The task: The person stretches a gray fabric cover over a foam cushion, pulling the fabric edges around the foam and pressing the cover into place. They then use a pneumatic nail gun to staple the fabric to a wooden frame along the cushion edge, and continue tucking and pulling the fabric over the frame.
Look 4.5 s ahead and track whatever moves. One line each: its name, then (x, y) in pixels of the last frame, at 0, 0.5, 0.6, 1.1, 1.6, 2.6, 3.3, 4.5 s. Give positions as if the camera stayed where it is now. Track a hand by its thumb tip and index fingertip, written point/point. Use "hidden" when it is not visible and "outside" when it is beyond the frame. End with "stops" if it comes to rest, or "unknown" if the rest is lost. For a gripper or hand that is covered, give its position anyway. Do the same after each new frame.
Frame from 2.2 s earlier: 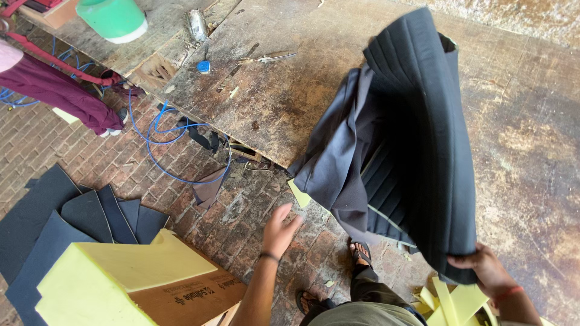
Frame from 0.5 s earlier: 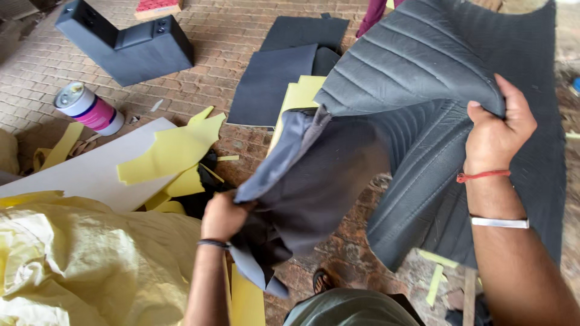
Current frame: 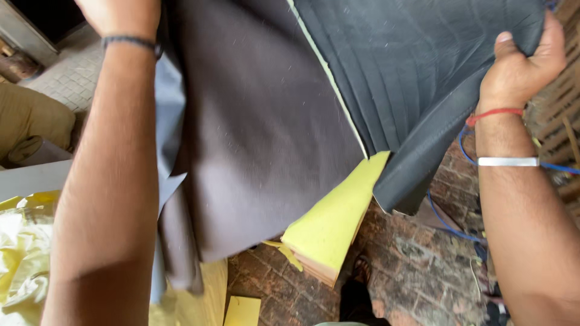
gray quilted fabric cover: (326, 100) (384, 75) (405, 76) (365, 169) (370, 129) (367, 155) (359, 184) (404, 104)
right hand: (500, 36)/(526, 6) (481, 81)/(505, 78) (455, 134)/(480, 129) (397, 183)/(402, 171) (412, 131)/(413, 122) (413, 151)/(406, 144) (405, 164)/(403, 165) (472, 81)/(471, 77)

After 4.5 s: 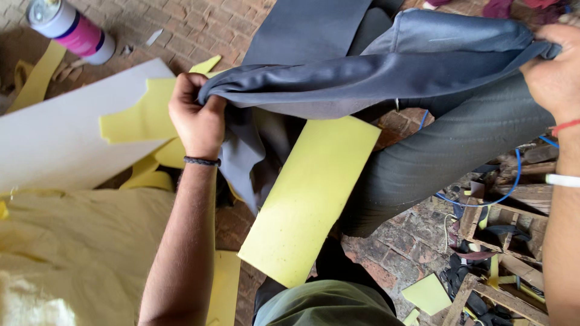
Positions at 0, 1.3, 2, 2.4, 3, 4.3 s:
gray quilted fabric cover: (399, 95) (353, 167) (394, 219) (423, 285) (467, 203) (367, 209)
left hand: (215, 95)/(209, 92) (345, 203)/(344, 193) (328, 104)/(335, 110) (325, 112)/(326, 118) (417, 49)/(395, 62) (297, 128)/(300, 121)
right hand: (511, 53)/(512, 44) (339, 226)/(350, 194) (464, 263)/(476, 259) (520, 280)/(537, 283) outside (384, 254)/(396, 221)

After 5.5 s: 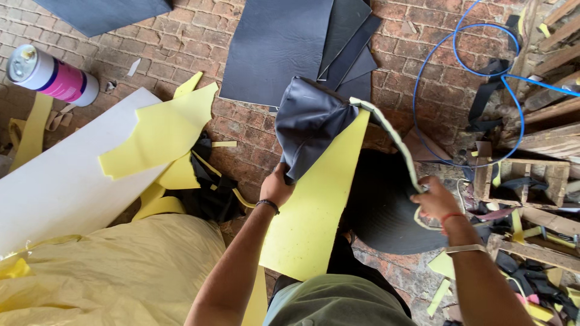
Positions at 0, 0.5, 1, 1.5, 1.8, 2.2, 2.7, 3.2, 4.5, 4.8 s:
gray quilted fabric cover: (362, 168) (375, 177) (396, 145) (404, 130) (399, 149) (391, 153) (372, 107) (274, 74) (289, 166) (374, 136)
left hand: (292, 178)/(288, 167) (291, 178)/(282, 166) (253, 127)/(254, 112) (254, 132)/(254, 122) (256, 136)/(254, 124) (266, 139)/(263, 130) (250, 124)/(248, 116) (144, 114)/(140, 108) (229, 200)/(225, 166) (280, 207)/(284, 174)
right hand: (411, 198)/(420, 185) (431, 169)/(438, 163) (478, 116)/(480, 108) (487, 95)/(494, 81) (463, 106)/(468, 96) (457, 119)/(461, 108) (459, 56)/(456, 49) outside (315, 118)/(310, 113) (460, 39)/(466, 28)

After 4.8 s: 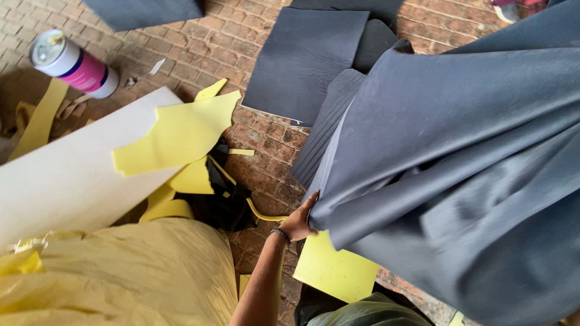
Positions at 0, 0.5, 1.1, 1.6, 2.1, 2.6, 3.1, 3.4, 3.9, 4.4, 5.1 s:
gray quilted fabric cover: (435, 163) (380, 141) (388, 150) (375, 150) (367, 165) (386, 174) (373, 187) (368, 165) (391, 149) (362, 196) (342, 215)
left hand: (311, 224)/(317, 190) (321, 164)/(332, 147) (319, 185)/(320, 167) (317, 179)/(325, 176) (311, 215)/(322, 206) (320, 225)/(337, 206) (299, 234)/(310, 231) (310, 206)/(320, 203) (333, 162)/(337, 165) (294, 244)/(299, 245) (284, 295)/(291, 296)
right hand: (564, 80)/(571, 70) (380, 214)/(410, 175) (494, 173)/(495, 151) (528, 205)/(530, 195) (370, 253)/(391, 216) (452, 226)/(441, 207) (413, 268)/(410, 248) (412, 229)/(412, 216) (446, 206)/(454, 189) (397, 285)/(393, 267) (381, 312)/(378, 288)

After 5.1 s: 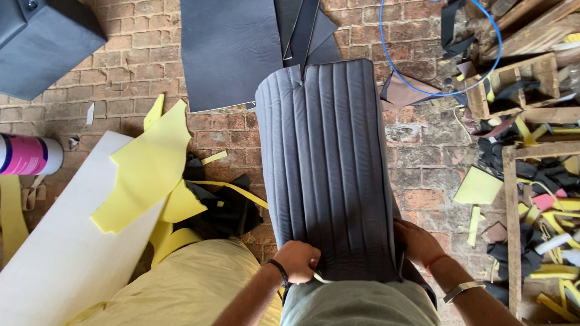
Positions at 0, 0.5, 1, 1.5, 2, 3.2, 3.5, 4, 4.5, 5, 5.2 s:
gray quilted fabric cover: (326, 172) (334, 179) (331, 151) (331, 155) (329, 148) (333, 138) (331, 137) (330, 161) (334, 167) (322, 157) (325, 156)
left hand: (304, 271)/(310, 269) (307, 293)/(314, 283) (327, 72)/(308, 74) (309, 93)/(300, 94) (291, 84)/(288, 91) (314, 70)/(308, 77) (307, 64)/(302, 69) (328, 237)/(312, 190) (297, 259)/(308, 240) (291, 221)/(298, 211) (290, 228)/(296, 225)
right hand: (400, 241)/(389, 221) (385, 127)/(384, 125) (352, 82)/(345, 91) (346, 98)/(350, 107) (340, 77)/(341, 78) (353, 72)/(353, 80) (349, 67)/(354, 62) (340, 192)/(349, 158) (385, 256)/(376, 233) (360, 233)/(371, 221) (364, 235)/(372, 226)

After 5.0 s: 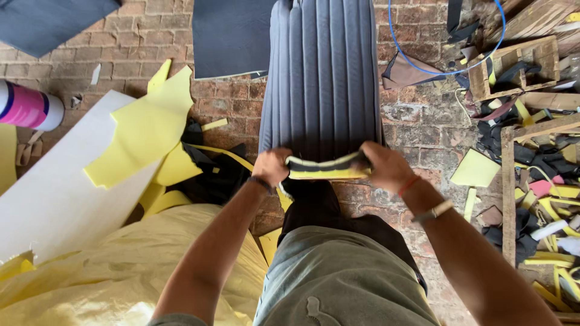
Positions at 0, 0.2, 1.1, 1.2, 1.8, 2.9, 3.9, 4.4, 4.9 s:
gray quilted fabric cover: (322, 86) (325, 84) (333, 110) (335, 111) (333, 90) (335, 98) (334, 100) (334, 95) (337, 82)
left hand: (286, 162)/(294, 153) (284, 167)/(290, 165) (274, 205)/(291, 199) (281, 205)/(292, 201) (292, 74)/(282, 61) (327, 19)/(321, 42) (327, 45)/(323, 46) (326, 55)/(319, 59) (317, 25)/(312, 38)
right hand: (354, 173)/(366, 162) (358, 176)/(366, 167) (373, 201)/(365, 196) (376, 209)/(366, 202) (378, 51)/(387, 38) (363, 27)/(360, 45) (340, 35)/(350, 47) (346, 9)/(341, 26) (302, 33)/(313, 27)

